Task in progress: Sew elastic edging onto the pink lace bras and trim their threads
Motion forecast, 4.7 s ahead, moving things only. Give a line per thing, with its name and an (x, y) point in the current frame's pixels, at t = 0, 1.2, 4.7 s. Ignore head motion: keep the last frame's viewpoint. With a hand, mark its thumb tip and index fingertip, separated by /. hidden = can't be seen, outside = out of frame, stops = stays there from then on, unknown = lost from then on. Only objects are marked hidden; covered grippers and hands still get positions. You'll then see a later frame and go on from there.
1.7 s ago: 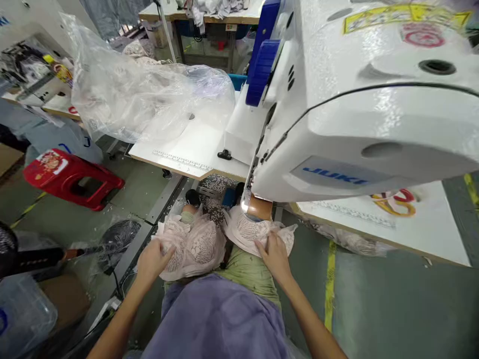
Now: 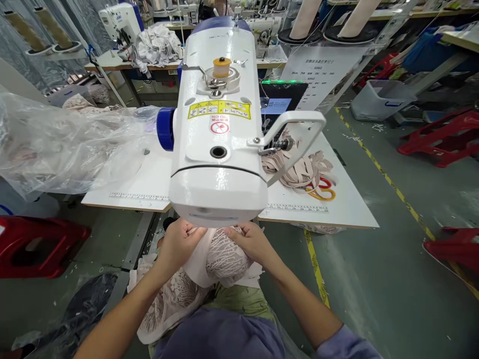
pink lace bra: (219, 257) (221, 254) (221, 337)
left hand: (202, 228)/(184, 239) (198, 225)/(184, 235) (232, 305)/(227, 311)
right hand: (224, 228)/(233, 238) (239, 265)/(239, 269) outside/(223, 295)

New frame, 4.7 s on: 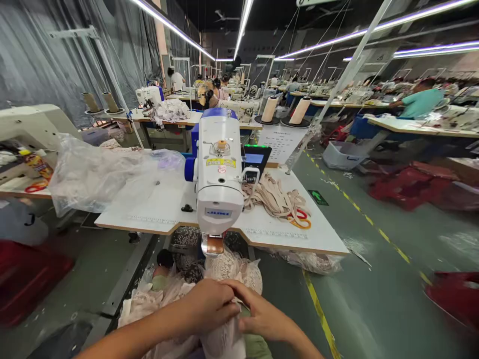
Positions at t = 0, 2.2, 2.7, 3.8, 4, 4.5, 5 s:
pink lace bra: (223, 334) (212, 260) (229, 257) (221, 256) (221, 256) (222, 259) (220, 261)
right hand: (245, 335)/(224, 301) (229, 265)/(218, 257) (253, 248)/(249, 247) (219, 241)/(228, 249) (220, 240)/(229, 250) (228, 244)/(237, 257) (235, 251)/(238, 265)

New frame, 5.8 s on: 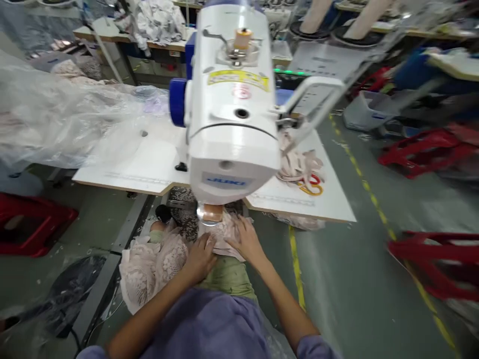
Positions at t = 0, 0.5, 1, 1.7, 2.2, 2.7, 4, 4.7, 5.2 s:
pink lace bra: (225, 237) (218, 241) (255, 235) stops
pink lace bra: (153, 267) (143, 279) (212, 316) hidden (253, 182) (249, 181) (274, 294) hidden (234, 195)
left hand: (212, 258)/(216, 243) (137, 289)/(133, 304) (196, 257)/(194, 265) (228, 243)/(211, 255) (205, 206)/(192, 216) (204, 205)/(197, 212) (241, 309)/(250, 274) (214, 239)/(194, 247) unknown
right hand: (233, 236)/(238, 221) (218, 243)/(222, 229) (204, 310)/(215, 304) (225, 246)/(228, 252) (222, 206)/(236, 221) unknown

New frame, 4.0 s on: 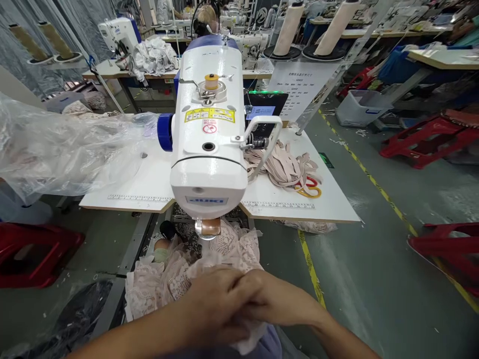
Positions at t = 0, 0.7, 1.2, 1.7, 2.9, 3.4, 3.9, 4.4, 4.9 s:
pink lace bra: (232, 299) (219, 267) (212, 243) (211, 241) (211, 241) (223, 241) (225, 271) (216, 246) (215, 244)
left hand: (244, 325)/(250, 287) (211, 253)/(192, 264) unknown
right hand: (236, 307)/(237, 312) (222, 253)/(222, 258) (216, 227)/(224, 230) (217, 223)/(219, 219) (238, 223)/(223, 220) (254, 222)/(249, 222) (215, 250)/(211, 258) (213, 222)/(227, 231) (216, 221)/(231, 231)

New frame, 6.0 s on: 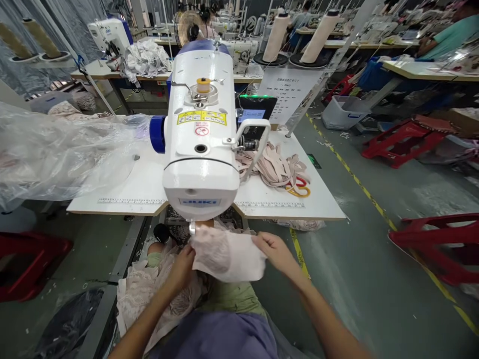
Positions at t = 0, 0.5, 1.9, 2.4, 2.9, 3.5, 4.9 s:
pink lace bra: (227, 254) (232, 249) (231, 239) stops
pink lace bra: (153, 294) (153, 294) (220, 300) (217, 265) (211, 243) (208, 243) (218, 286)
left hand: (196, 260)/(203, 247) (217, 265)/(222, 252) (210, 268)/(203, 277) (216, 253)/(199, 262) (192, 221)/(182, 233) (188, 221)/(183, 230) (218, 273)/(205, 285)
right hand: (253, 235)/(267, 248) (256, 241)/(259, 233) (240, 330)/(226, 301) (219, 252)/(225, 260) (210, 222)/(219, 233) (216, 228)/(211, 226) (226, 274)/(220, 273)

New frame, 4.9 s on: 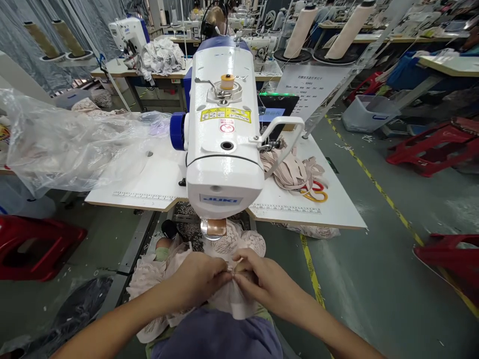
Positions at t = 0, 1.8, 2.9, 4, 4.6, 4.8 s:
pink lace bra: (234, 286) hidden (212, 290) (218, 246) (215, 240) (216, 240)

